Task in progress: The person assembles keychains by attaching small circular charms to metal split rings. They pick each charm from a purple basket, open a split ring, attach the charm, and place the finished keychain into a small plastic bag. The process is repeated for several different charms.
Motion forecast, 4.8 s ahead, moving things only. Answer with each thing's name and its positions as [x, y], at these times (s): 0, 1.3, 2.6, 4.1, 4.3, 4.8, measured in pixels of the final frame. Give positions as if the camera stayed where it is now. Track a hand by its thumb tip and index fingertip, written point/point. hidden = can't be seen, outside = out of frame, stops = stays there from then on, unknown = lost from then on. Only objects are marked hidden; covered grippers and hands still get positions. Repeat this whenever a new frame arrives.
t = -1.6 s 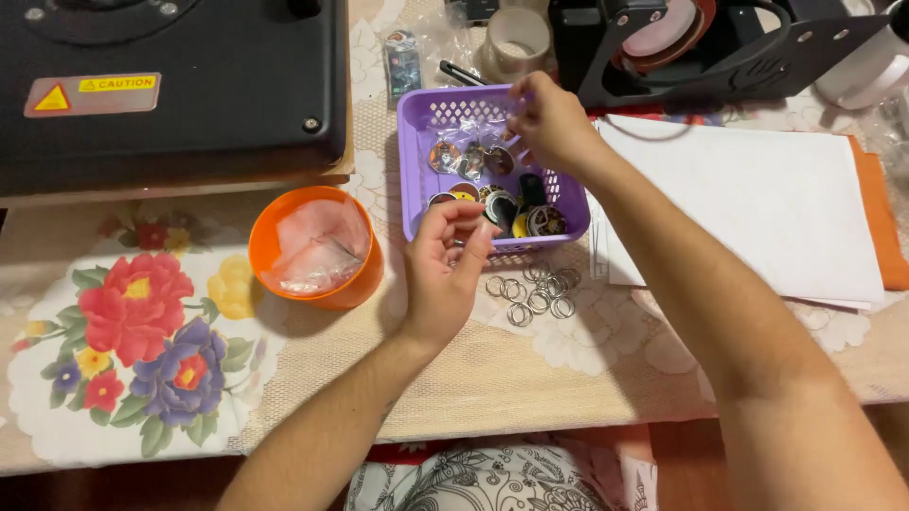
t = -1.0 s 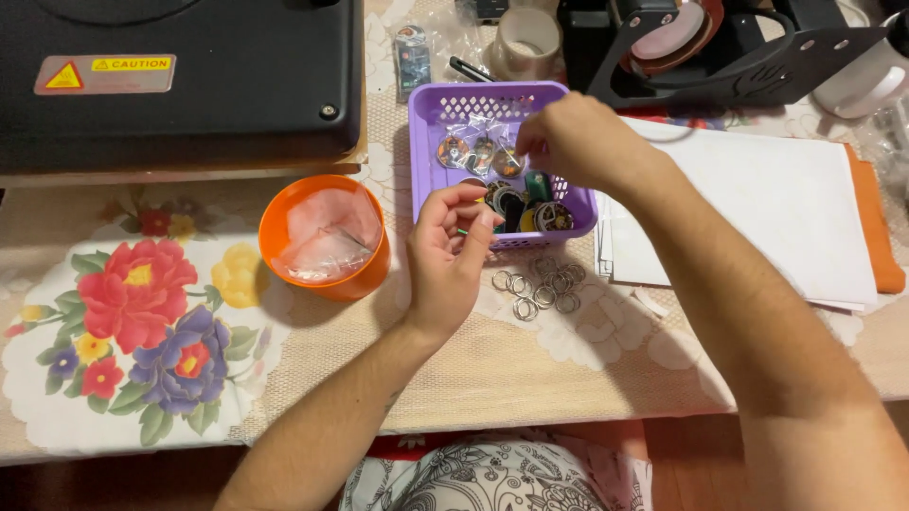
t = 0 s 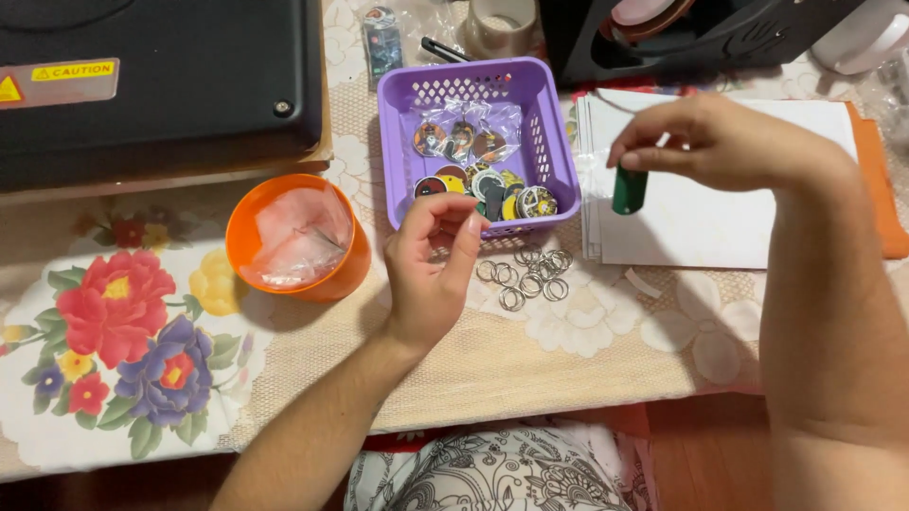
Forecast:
dark green rectangular tag: [629, 189] hidden hidden hidden hidden [450, 207]
black and gold round charm: [535, 203] [537, 204] [484, 228] [480, 230] [485, 233] [500, 242]
metal split ring: hidden hidden hidden [512, 264] [516, 259] [523, 245]
left hand: [474, 220]/[473, 206] [466, 210]/[461, 191] [493, 232]/[487, 215] [493, 231]/[476, 205] [499, 236]/[487, 217] [517, 244]/[510, 232]
right hand: [630, 163]/[613, 165] [536, 206]/[528, 187] [494, 291]/[501, 284] [523, 280]/[517, 273] [521, 279]/[522, 270] [532, 256]/[533, 239]

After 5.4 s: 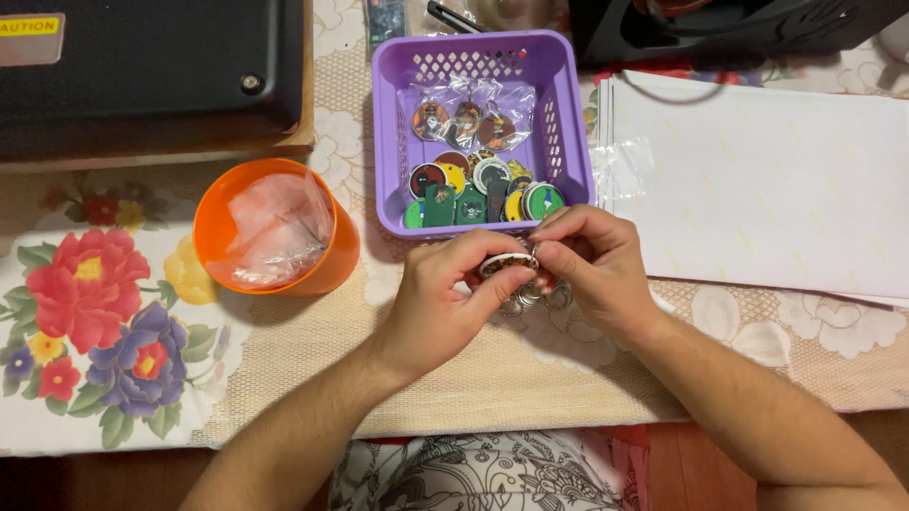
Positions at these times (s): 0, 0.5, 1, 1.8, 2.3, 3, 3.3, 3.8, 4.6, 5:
black and gold round charm: [507, 264] [502, 256] [508, 258] [509, 260] [511, 265] [508, 280] [502, 269] [493, 251] [502, 255] [515, 274]
metal split ring: [530, 251] [524, 246] [530, 256] [529, 260] [532, 264] [525, 271] [524, 279] [520, 251] [525, 252] [537, 257]
left hand: [529, 263]/[529, 249] [517, 267]/[517, 257] [511, 264]/[522, 250] [516, 268]/[527, 249] [518, 270]/[535, 250] [523, 290]/[525, 271] [525, 295]/[520, 290] [511, 254]/[505, 241] [518, 262]/[517, 245] [532, 277]/[533, 268]
right hand: [540, 245]/[537, 240] [538, 240]/[529, 233] [536, 248]/[529, 241] [543, 252]/[531, 239] [541, 259]/[529, 246] [535, 265]/[523, 259] [535, 266]/[519, 264] [525, 257]/[529, 244] [536, 249]/[525, 241] [536, 249]/[534, 254]

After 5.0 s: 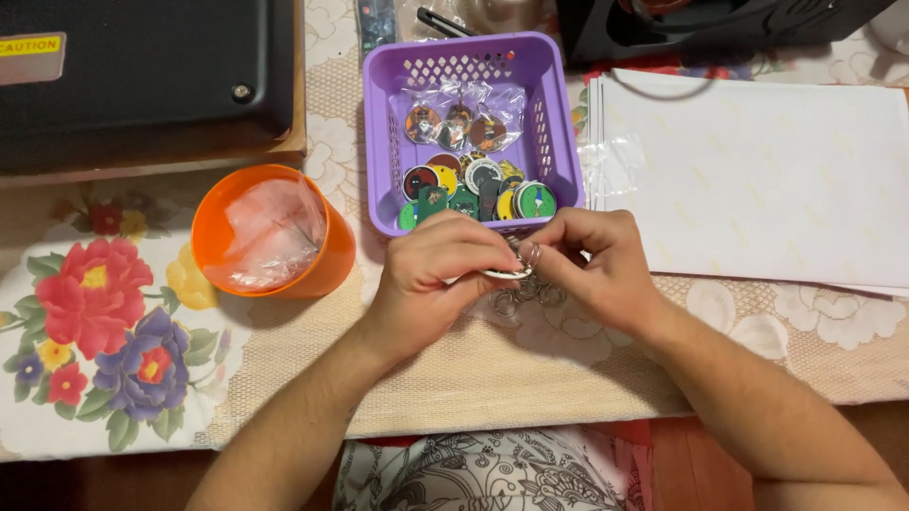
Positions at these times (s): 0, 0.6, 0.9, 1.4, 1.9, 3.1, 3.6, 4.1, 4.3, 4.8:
black and gold round charm: [504, 271] [509, 250] [715, 158] [681, 160] [719, 128] [560, 245] [559, 211] [567, 214] [556, 239] [539, 271]
metal split ring: [528, 255] [532, 235] [707, 169] hidden hidden hidden hidden hidden hidden hidden
small clear plastic bag: [612, 166] [612, 166] [612, 166] [612, 166] [654, 127] [499, 269] [486, 261] [505, 257] [503, 259] [498, 275]
left hand: [520, 274]/[521, 266] [520, 267]/[516, 246] [506, 254]/[514, 240] [505, 249]/[512, 237] [502, 250]/[510, 238] [496, 247]/[494, 199] [487, 236]/[502, 222] [495, 255]/[494, 242] [503, 261]/[494, 244] [502, 267]/[497, 257]
right hand: [527, 247]/[525, 252] [541, 228]/[539, 237] [710, 103]/[723, 114] [625, 186]/[658, 167] [660, 120]/[690, 118] [524, 243]/[519, 241] [566, 240]/[547, 187] [580, 220]/[591, 193] [572, 244]/[591, 223] [555, 268]/[564, 266]

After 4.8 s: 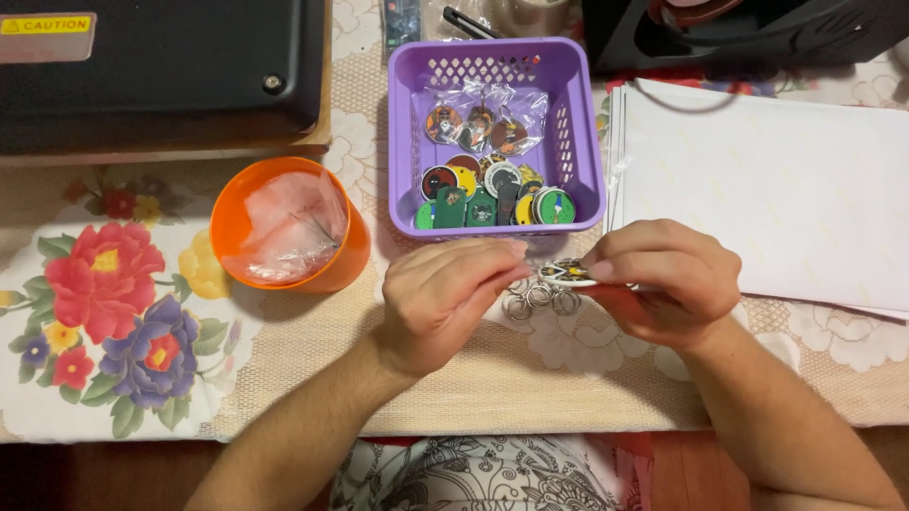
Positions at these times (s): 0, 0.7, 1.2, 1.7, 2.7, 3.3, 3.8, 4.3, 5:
black and gold round charm: [571, 274] [545, 265] [536, 289] [537, 270] [506, 272] [450, 140] [445, 147] stops
metal split ring: hidden hidden [541, 265] [543, 252] [514, 250] [450, 119] hidden hidden hidden
small clear plastic bag: [525, 275] [531, 283] [532, 291] [534, 273] [509, 263] [448, 132] [445, 140] stops
dark red and black round charm: [439, 183] [439, 183] [439, 183] [439, 183] [439, 183] [439, 183] [439, 183] [446, 172] [482, 226]
left hand: [525, 268]/[522, 258] [533, 271]/[533, 252] [535, 260]/[543, 247] [526, 255]/[534, 237] [506, 242]/[515, 222] [370, 182]/[364, 146] [384, 185]/[386, 148] [397, 190]/[395, 151] [503, 229]/[487, 203]
right hand: [579, 272]/[589, 270] [546, 277]/[563, 268] [543, 278]/[540, 267] [551, 262]/[566, 243] [529, 301]/[538, 231] [457, 103]/[467, 64] [474, 98]/[471, 67] [435, 196]/[454, 174] [497, 240]/[496, 222]

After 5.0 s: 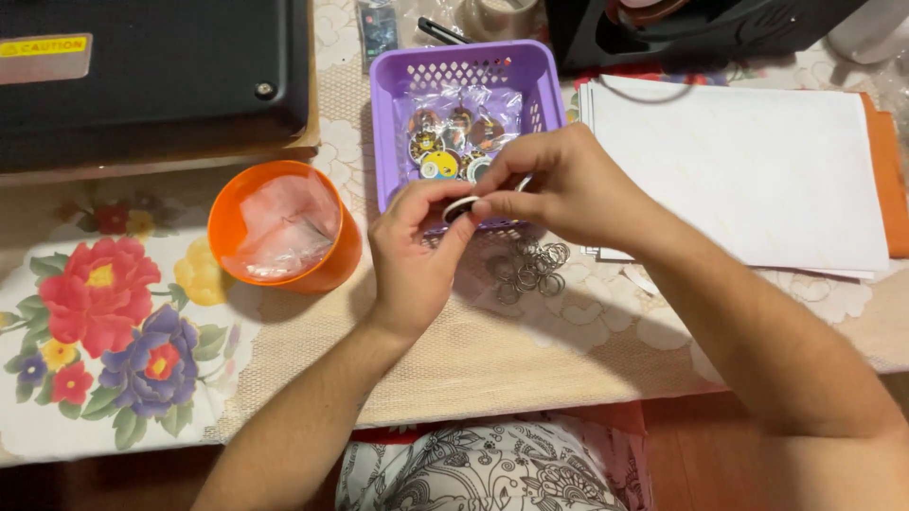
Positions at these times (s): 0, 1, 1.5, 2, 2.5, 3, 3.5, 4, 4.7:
dark red and black round charm: [463, 209] [503, 248] [494, 249] [491, 269] [497, 275] [495, 271] [513, 252] [518, 262] [516, 278]
metal split ring: hidden [548, 277] [535, 262] [530, 256] [539, 262] [542, 263] [541, 256] [540, 264] [538, 271]
left hand: [483, 211]/[466, 188] [514, 250]/[511, 240] [518, 247]/[523, 237] [531, 272]/[526, 264] [538, 271]/[542, 266] [541, 269]/[541, 264] [523, 252]/[531, 252] [533, 266]/[535, 258] [535, 291]/[526, 283]
right hand: [478, 221]/[475, 205] [554, 293]/[561, 286] [541, 265]/[540, 259] [538, 251]/[525, 254] [541, 265]/[533, 248] [549, 264]/[543, 255] [543, 257]/[537, 247] [543, 259]/[536, 247] [543, 268]/[534, 263]

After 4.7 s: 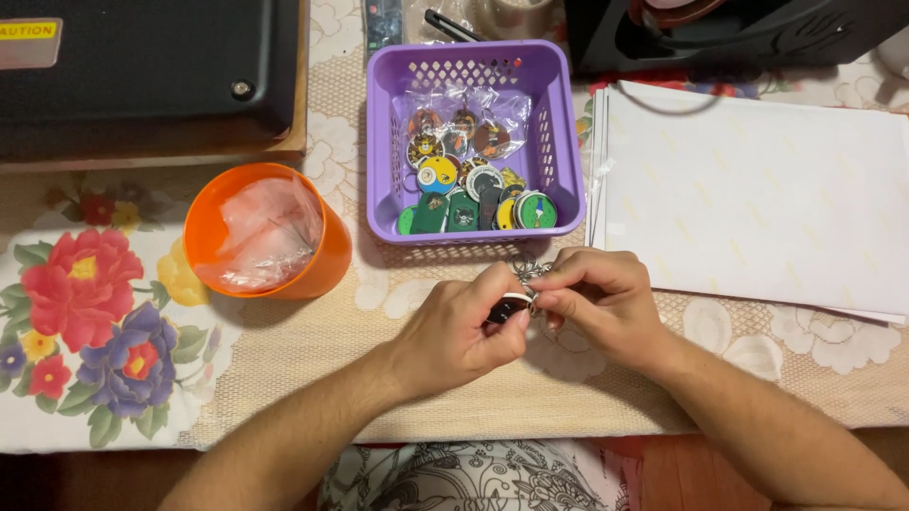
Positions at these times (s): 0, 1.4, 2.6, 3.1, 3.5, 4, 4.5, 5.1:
dark red and black round charm: [508, 308] [504, 279] [519, 295] [510, 287] [524, 284] [670, 171] [639, 167] [652, 258]
metal split ring: [534, 299] [530, 275] [539, 283] [533, 292] [546, 269] hidden hidden [629, 264]
small clear plastic bag: [599, 170] [599, 170] [599, 170] [599, 170] [599, 170] [599, 170] [595, 171] [553, 267]
left hand: [529, 323]/[520, 312] [522, 273]/[527, 260] [538, 302]/[540, 297] [529, 289]/[530, 278] [544, 309]/[544, 287] [536, 299]/[544, 289] [530, 298]/[542, 293] [530, 302]/[508, 223]
right hand: [539, 297]/[531, 291] [530, 281]/[525, 272] [540, 286]/[537, 297] [534, 281]/[533, 286] [550, 260]/[550, 270] [614, 172]/[641, 140] [603, 165]/[610, 164] [572, 269]/[596, 240]

